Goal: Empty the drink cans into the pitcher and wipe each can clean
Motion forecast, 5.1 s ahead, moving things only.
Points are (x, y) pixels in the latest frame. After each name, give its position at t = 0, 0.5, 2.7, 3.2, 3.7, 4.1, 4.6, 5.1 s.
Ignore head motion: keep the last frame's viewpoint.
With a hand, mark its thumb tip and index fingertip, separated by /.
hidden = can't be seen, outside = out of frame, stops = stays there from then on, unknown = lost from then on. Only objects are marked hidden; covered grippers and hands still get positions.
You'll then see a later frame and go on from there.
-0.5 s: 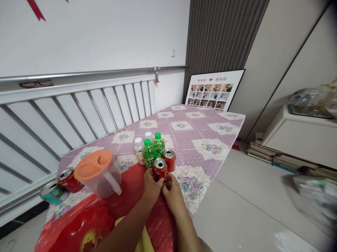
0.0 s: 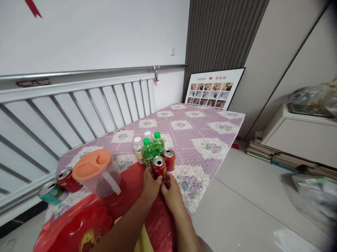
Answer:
red drink can with dark rim: (69, 181) (69, 181) (69, 181) (76, 173) (40, 174) (27, 234) outside (54, 249)

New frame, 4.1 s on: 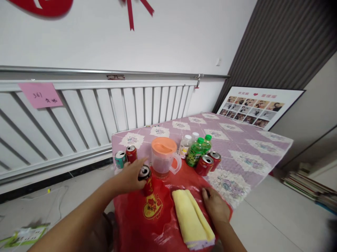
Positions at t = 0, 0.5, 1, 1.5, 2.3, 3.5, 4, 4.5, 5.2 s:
red drink can with dark rim: (146, 179) (150, 197) (149, 196) (148, 193) stops
clear pitcher with orange lid: (164, 155) (164, 155) (164, 155) (164, 155) (164, 155) (163, 155) (160, 151) (176, 163) (184, 184)
left hand: (143, 180)/(148, 157) (151, 203)/(154, 175) (148, 201)/(144, 176) (149, 199)/(143, 177) (149, 199)/(143, 178) (150, 199)/(147, 181) stops
right hand: (204, 189)/(203, 190) (204, 189)/(204, 190) (204, 189)/(203, 191) (203, 189)/(203, 190) (185, 177)/(186, 171) (177, 155)/(174, 162) (175, 140)/(176, 152) (197, 139)/(202, 156) (199, 155)/(205, 172)

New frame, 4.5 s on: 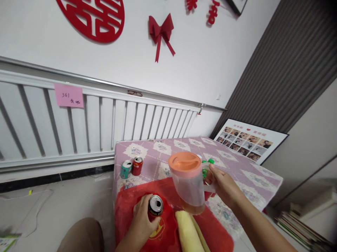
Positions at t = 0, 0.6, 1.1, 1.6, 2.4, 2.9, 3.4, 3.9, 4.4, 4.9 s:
clear pitcher with orange lid: (188, 182) (194, 204) (189, 206) (186, 205) (184, 202) stops
right hand: (209, 163)/(212, 178) (211, 177)/(214, 195) (198, 179)/(202, 194) (192, 180)/(202, 193) (187, 179)/(199, 189) (186, 179)/(195, 189) unknown

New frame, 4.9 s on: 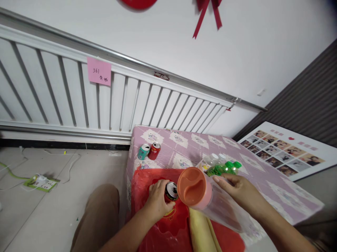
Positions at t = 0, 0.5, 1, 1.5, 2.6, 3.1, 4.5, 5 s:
right hand: (212, 176)/(221, 189) (212, 175)/(223, 189) (212, 175)/(224, 189) (213, 175)/(225, 189) (213, 176)/(225, 190) (213, 176)/(224, 189) (214, 176)/(230, 189) (214, 175)/(229, 189)

